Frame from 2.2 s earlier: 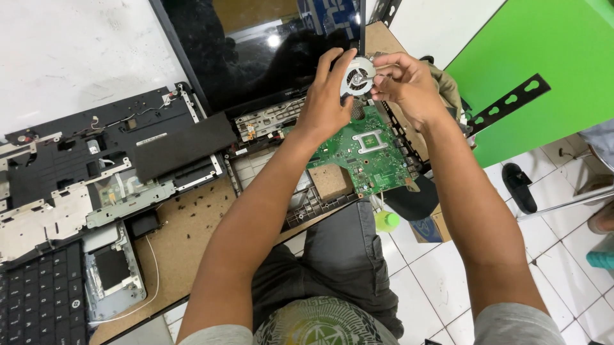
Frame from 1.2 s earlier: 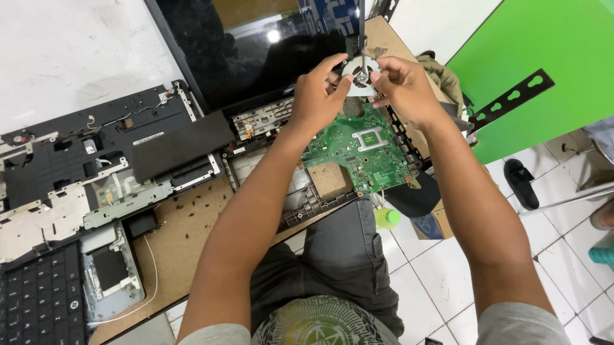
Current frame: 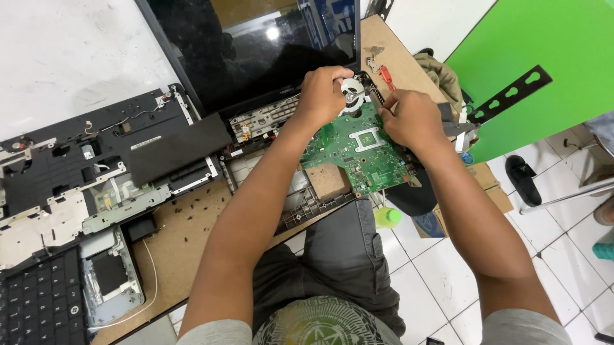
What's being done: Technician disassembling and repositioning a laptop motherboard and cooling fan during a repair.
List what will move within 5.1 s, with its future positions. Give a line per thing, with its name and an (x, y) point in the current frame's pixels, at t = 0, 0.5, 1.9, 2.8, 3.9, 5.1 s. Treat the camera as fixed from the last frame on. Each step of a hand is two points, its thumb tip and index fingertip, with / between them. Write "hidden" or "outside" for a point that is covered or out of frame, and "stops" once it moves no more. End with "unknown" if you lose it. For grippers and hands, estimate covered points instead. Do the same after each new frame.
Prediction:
left hand: (338, 80)/(353, 73) (333, 83)/(346, 76) (332, 92)/(347, 66) (349, 94)/(349, 86) (355, 85)/(352, 82) (347, 97)/(347, 75)
right hand: (384, 113)/(385, 109) (383, 106)/(384, 104) (383, 98)/(385, 88) (373, 94)/(372, 95) (382, 102)/(378, 93) (385, 102)/(383, 93)

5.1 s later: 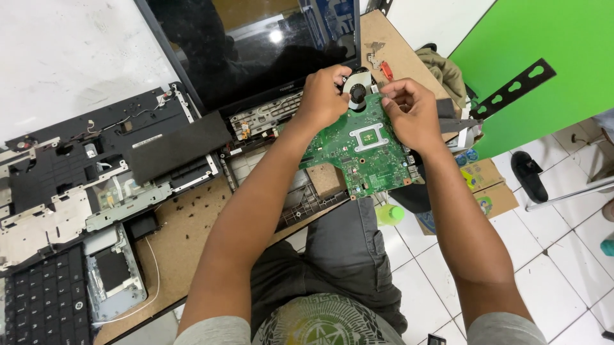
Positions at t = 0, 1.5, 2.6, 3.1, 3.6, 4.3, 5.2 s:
silver laptop cooling fan: (358, 89) (351, 80) (359, 76) (355, 85) (355, 88) (360, 93) (357, 88)
left hand: (348, 94)/(347, 71) (334, 71)/(339, 59) (335, 74)/(340, 73) (358, 95)/(348, 72) (354, 108)/(351, 84) (355, 112)/(347, 101) (356, 106)/(344, 95)
right hand: (385, 99)/(383, 89) (377, 107)/(379, 95) (375, 86)/(377, 86) (371, 105)/(377, 102) (373, 113)/(379, 102) (367, 110)/(376, 95) (352, 134)/(379, 90)

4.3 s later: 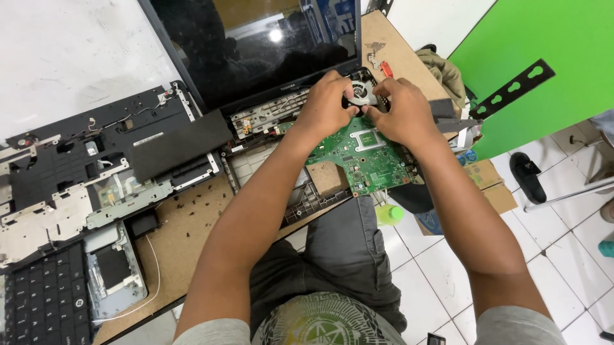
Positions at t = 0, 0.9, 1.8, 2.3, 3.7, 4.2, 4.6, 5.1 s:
silver laptop cooling fan: (361, 92) (357, 87) (358, 93) (360, 93) (355, 88) (362, 78) (361, 79) (358, 87)
left hand: (355, 111)/(348, 99) (357, 105)/(344, 94) (363, 111)/(350, 85) (364, 110)/(350, 87) (341, 106)/(352, 70) (356, 76)/(356, 67) (355, 78)/(354, 66) (350, 89)/(358, 83)
right hand: (368, 109)/(376, 94) (353, 132)/(379, 89) (361, 132)/(381, 99) (365, 129)/(383, 100) stops

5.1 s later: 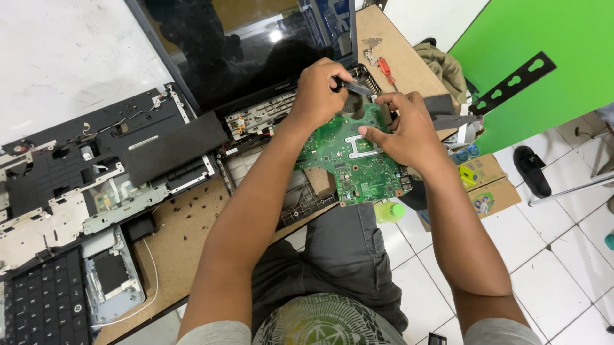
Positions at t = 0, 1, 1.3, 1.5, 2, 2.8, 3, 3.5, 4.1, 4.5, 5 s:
silver laptop cooling fan: (353, 87) (339, 84) (342, 81) (346, 79) (351, 78) (357, 94) (356, 96) (357, 88) (356, 87) (362, 85) (350, 80)
left hand: (346, 90)/(353, 83) (342, 82)/(341, 83) (332, 90)/(345, 75) (336, 91)/(350, 64) (349, 88)/(354, 64) (376, 108)/(366, 74) (365, 113)/(365, 79) (370, 99)/(356, 66) (354, 110)/(357, 71) (346, 109)/(369, 65) (353, 85)/(358, 85)
right hand: (360, 128)/(375, 103) (361, 128)/(375, 103) (361, 129)/(376, 103) (361, 130)/(375, 104) (361, 127)/(375, 105) (360, 130)/(377, 119) (363, 131)/(377, 116) (359, 130)/(376, 116) (362, 130)/(376, 116) (365, 117)/(376, 97) (367, 120)/(371, 98)

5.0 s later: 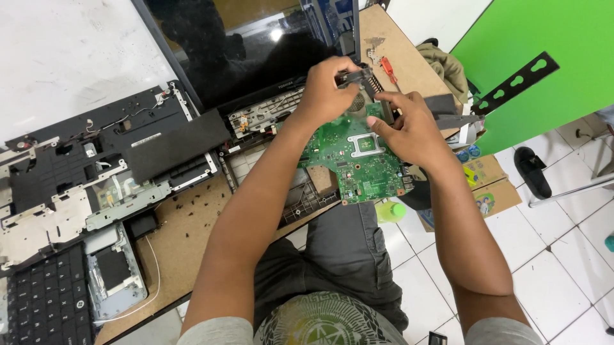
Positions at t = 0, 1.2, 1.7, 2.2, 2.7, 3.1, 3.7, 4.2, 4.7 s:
silver laptop cooling fan: (353, 78) (359, 86) (362, 90) (362, 93) (361, 94) (362, 93) (360, 91) (360, 93) (360, 97)
left hand: (356, 83)/(361, 83) (356, 91)/(350, 68) (355, 106)/(354, 84) (356, 106)/(355, 93) (357, 109)/(358, 88) (359, 108)/(360, 93) (359, 104)/(359, 90) (350, 84)/(359, 73) (361, 100)/(377, 78)
right hand: (371, 117)/(374, 96) (375, 117)/(381, 102) (387, 128)/(388, 115) (383, 143)/(386, 127) (412, 157)/(420, 150) (398, 185)/(409, 167) (401, 188)/(413, 169) (403, 187)/(414, 170) (401, 191)/(411, 176)

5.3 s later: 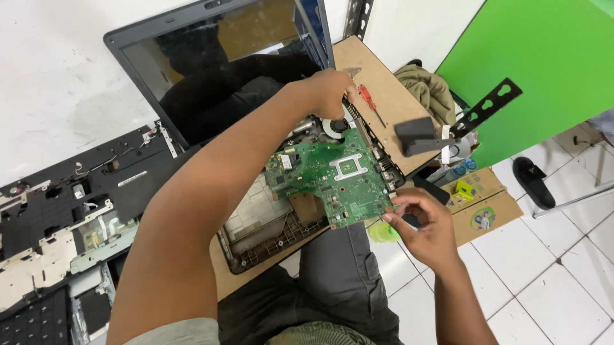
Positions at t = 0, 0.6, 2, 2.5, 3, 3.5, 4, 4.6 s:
left hand: (341, 114)/(352, 101) (337, 112)/(351, 108) (335, 142)/(343, 113) (336, 140)/(339, 111) (334, 132)/(337, 119) (334, 132)/(351, 109) (330, 132)/(341, 121) (329, 126)/(335, 118)
right hand: (383, 216)/(391, 201) (386, 211)/(393, 199) (387, 208)/(396, 195) (387, 209)/(396, 196) (387, 211)/(396, 198) (388, 211)/(398, 201) (391, 211)/(398, 204) (396, 201)/(400, 199)

